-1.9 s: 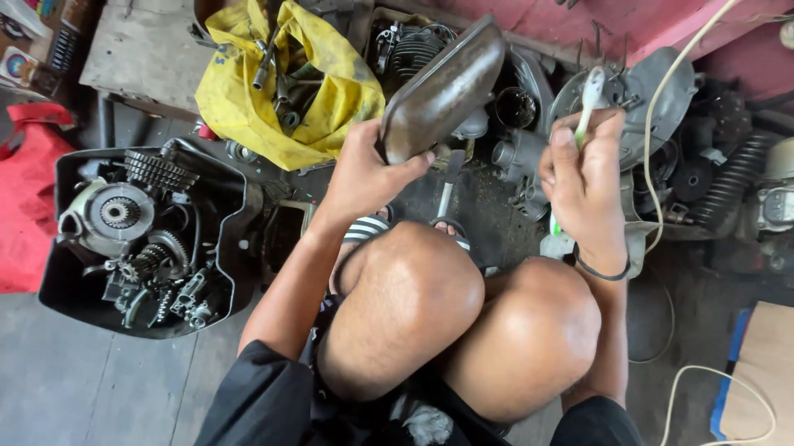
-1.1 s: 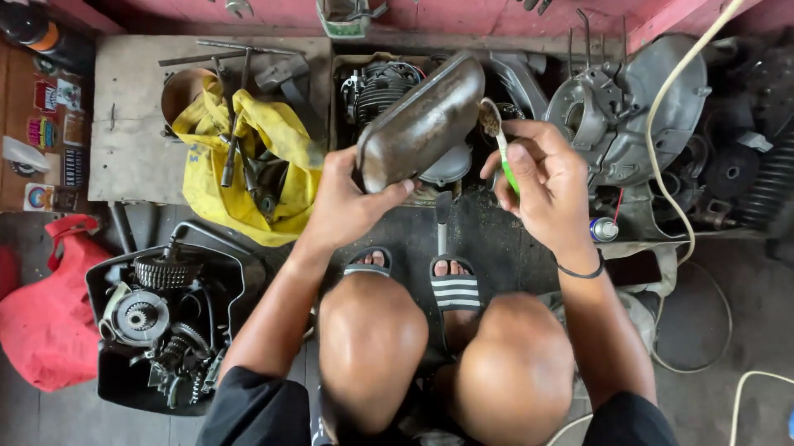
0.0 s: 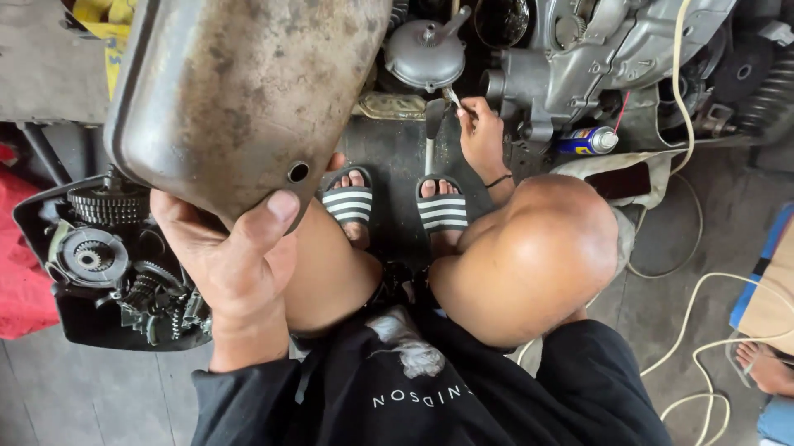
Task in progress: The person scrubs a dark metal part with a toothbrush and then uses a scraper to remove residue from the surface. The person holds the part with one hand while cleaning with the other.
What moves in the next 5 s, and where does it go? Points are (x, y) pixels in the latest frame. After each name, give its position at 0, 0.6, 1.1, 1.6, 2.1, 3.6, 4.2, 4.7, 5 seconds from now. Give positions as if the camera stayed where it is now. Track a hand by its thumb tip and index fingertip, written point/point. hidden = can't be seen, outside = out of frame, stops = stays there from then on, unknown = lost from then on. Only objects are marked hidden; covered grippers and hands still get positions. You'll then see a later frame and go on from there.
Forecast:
dark rusty metal cover pan: (248, 99) (261, 90) (332, 24) outside outside outside outside outside outside
green and white toothbrush: (457, 104) (449, 108) (447, 121) stops
flat scraper with silver handle: (431, 134) (431, 134) (418, 154) (558, 106) hidden hidden outside hidden hidden
left hand: (282, 211)/(191, 139) (305, 179)/(243, 132) (361, 145)/(320, 183) (368, 147)/(328, 150) (349, 112)/(338, 60) (375, 123)/(358, 111) (380, 122)/(384, 86) (379, 136)/(377, 127) (381, 152)/(411, 91)
right hand: (462, 113)/(463, 106) (458, 120)/(468, 106) (419, 149)/(425, 141) (547, 81)/(549, 64) outside (481, 41)/(516, 31) (478, 43)/(517, 35) (475, 53)/(513, 26) outside

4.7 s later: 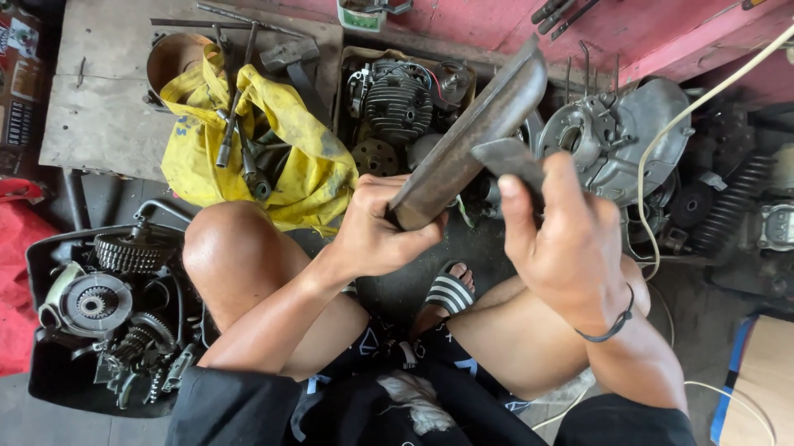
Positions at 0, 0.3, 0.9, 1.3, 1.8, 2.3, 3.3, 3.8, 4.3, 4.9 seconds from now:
dark rusty metal cover pan: (468, 134) (484, 141) (476, 140) (468, 140) (468, 131) (458, 135) (479, 146) (482, 151) (491, 182) (519, 220)
flat scraper with silver handle: (514, 166) (558, 144) (560, 148) (536, 163) (521, 167) (545, 155) (591, 223) (599, 222) (625, 240) (614, 256)
left hand: (436, 228)/(436, 222) (433, 239)/(464, 201) (428, 235)/(442, 221) (428, 233)/(458, 207) (429, 227)/(457, 202) (432, 213)/(422, 214) (427, 240)/(460, 206) (423, 239)/(440, 229) (437, 260)/(468, 242) (477, 283)/(497, 265)
right hand: (510, 184)/(536, 173) (548, 157)/(574, 158) (556, 160)/(583, 150) (531, 182)/(560, 171) (519, 182)/(551, 170) (523, 177)/(537, 137) (511, 213)/(514, 200) (514, 211)/(519, 205) (535, 226)/(545, 221) (593, 253)/(597, 251)

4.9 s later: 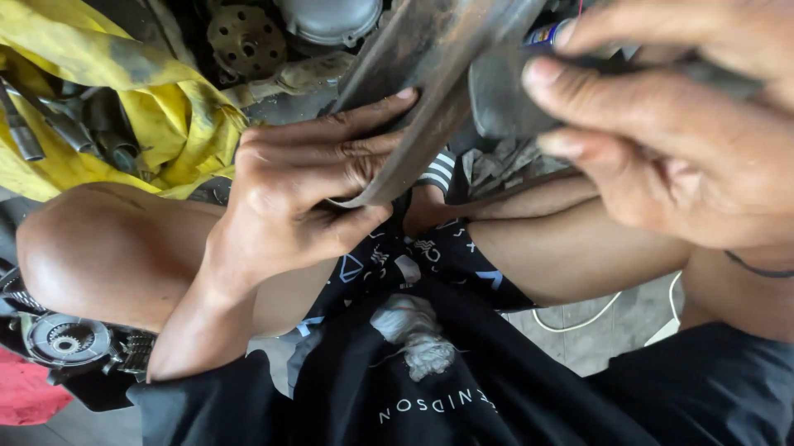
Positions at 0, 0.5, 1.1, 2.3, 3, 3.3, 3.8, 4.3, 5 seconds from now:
dark rusty metal cover pan: (422, 81) (409, 42) (380, 5) (213, 77) (195, 64) (229, 54) (203, 56) (245, 63) (255, 66)
flat scraper with silver handle: (583, 89) (602, 49) outside (318, 59) (369, 177) (365, 172) (368, 168) (359, 149) (362, 148)
left hand: (392, 200)/(408, 168) (377, 151)/(421, 118) (370, 143)/(402, 77) (58, 72)/outside (72, 115)/(171, 10) (111, 132)/(197, 23) (97, 134)/(165, 26) (126, 125)/(229, 21) (134, 137)/(233, 33)
right hand: (550, 95)/(553, 89) (563, 65)/(567, 37) (461, 4)/outside (331, 94)/(333, 78) (356, 176)/(255, 132) (349, 180)/(239, 133) (364, 174)/(249, 116) (352, 152)/(225, 94) (357, 155)/(218, 91)

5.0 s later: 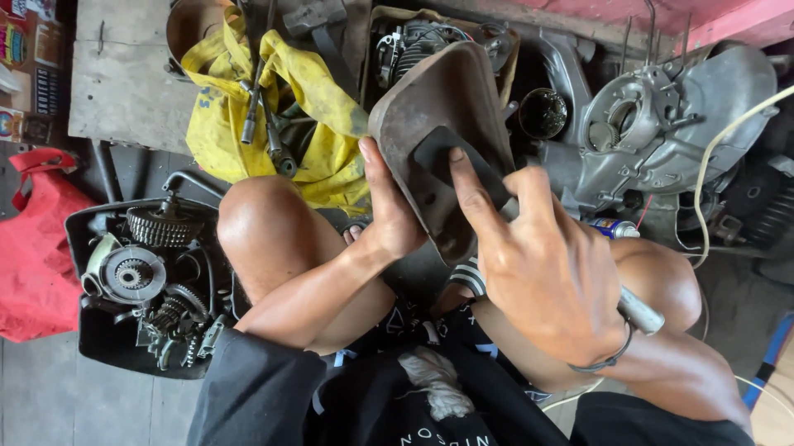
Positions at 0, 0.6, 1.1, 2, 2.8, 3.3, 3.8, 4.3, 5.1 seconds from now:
dark rusty metal cover pan: (443, 142) (457, 154) (456, 155) (453, 156) (447, 174) (445, 166) (444, 172) (443, 147) (463, 144)
flat scraper with silver handle: (521, 217) (526, 202) (534, 195) (538, 185) (602, 155) (584, 180) (581, 176) (563, 200) (538, 207)
left hand: (358, 150)/(430, 117) (389, 150)/(460, 122) (393, 152)/(438, 122) (400, 149)/(441, 117) (431, 121)/(472, 150) (436, 128)/(466, 128) (437, 127)/(467, 145) (432, 123)/(459, 102) (437, 179)/(470, 91)
right hand: (507, 220)/(458, 153) (512, 207)/(469, 135) (519, 194)/(478, 130) (524, 180)/(484, 123) (540, 123)/(535, 113) (519, 151)/(518, 170) (525, 143)/(522, 143) (501, 161)/(502, 180) (484, 192)/(493, 191)

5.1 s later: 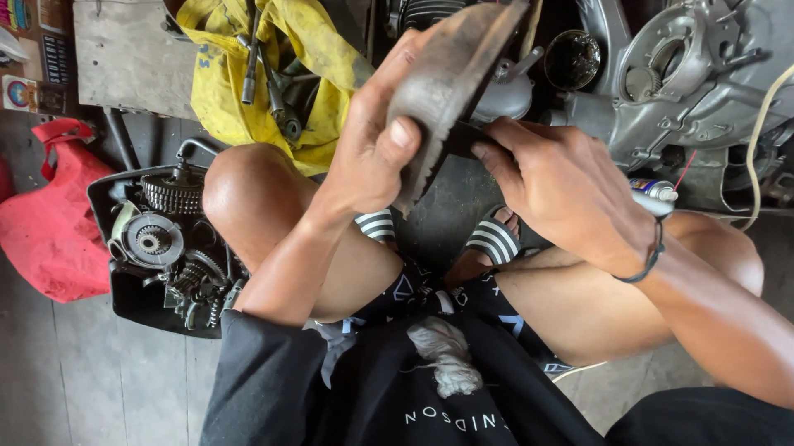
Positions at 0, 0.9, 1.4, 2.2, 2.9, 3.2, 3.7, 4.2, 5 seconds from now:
dark rusty metal cover pan: (449, 93) (432, 89) (436, 88) (432, 86) (438, 102) (436, 106) (430, 93) (433, 93) (378, 73)
flat scraper with silver handle: (552, 167) (578, 154) (575, 140) (555, 160) (604, 111) (607, 119) (580, 139) (543, 157) (535, 179)
left hand: (411, 134)/(460, 30) (389, 128)/(433, 17) (393, 138)/(445, 23) (394, 174)/(436, 14) (400, 73)/(443, 53) (398, 61)/(440, 77) (397, 52)/(414, 43) (414, 81)/(442, 7) (292, 69)/(347, 30)
right hand: (488, 153)/(500, 151) (524, 115)/(519, 134) (507, 117)/(518, 124) (493, 132)/(501, 131) (528, 64)/(534, 87) (532, 79)/(537, 111) (502, 104)/(511, 127) (480, 143)/(485, 130) (519, 188)/(455, 141)

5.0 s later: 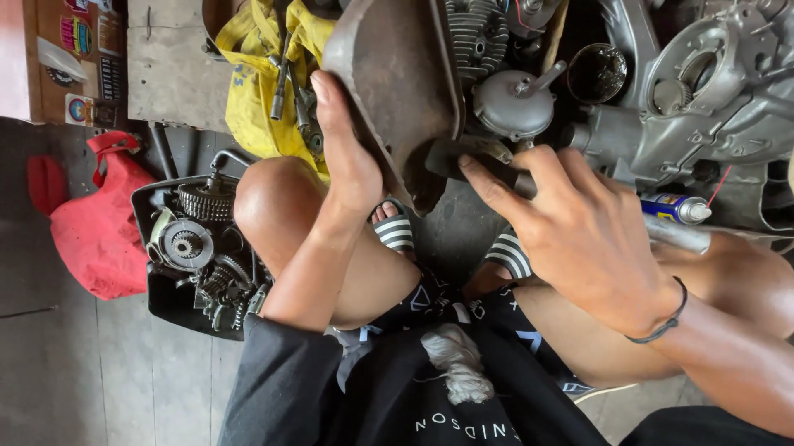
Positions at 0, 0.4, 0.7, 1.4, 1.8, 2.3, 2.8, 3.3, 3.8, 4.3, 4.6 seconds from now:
dark rusty metal cover pan: (397, 93) (417, 96) (413, 99) (417, 96) (417, 97) (419, 99) (419, 97) (425, 93) (447, 117) (436, 104) (409, 103)
flat scraper with silver handle: (552, 196) (555, 183) (564, 163) (567, 156) (567, 151) (553, 175) (557, 161) (578, 153) (618, 125) (572, 170) (492, 168)
left hand: (316, 91)/(369, 54) (346, 111)/(383, 74) (346, 115)/(378, 116) (364, 95)/(397, 109) (365, 96)/(388, 114) (360, 110)/(403, 76) (361, 96)/(406, 85) (376, 79)/(426, 66) (393, 74)/(450, 57) (351, 51)/(428, 23) (344, 79)/(427, 21)
right hand: (536, 205)/(471, 158) (509, 185)/(473, 161) (529, 165)/(475, 146) (527, 164)/(479, 143) (524, 154)/(474, 133) (514, 187)/(487, 185) (519, 172)/(479, 155) (530, 151)/(477, 133) (557, 108)/(499, 91) (522, 160)/(495, 124) (503, 187)/(509, 165)

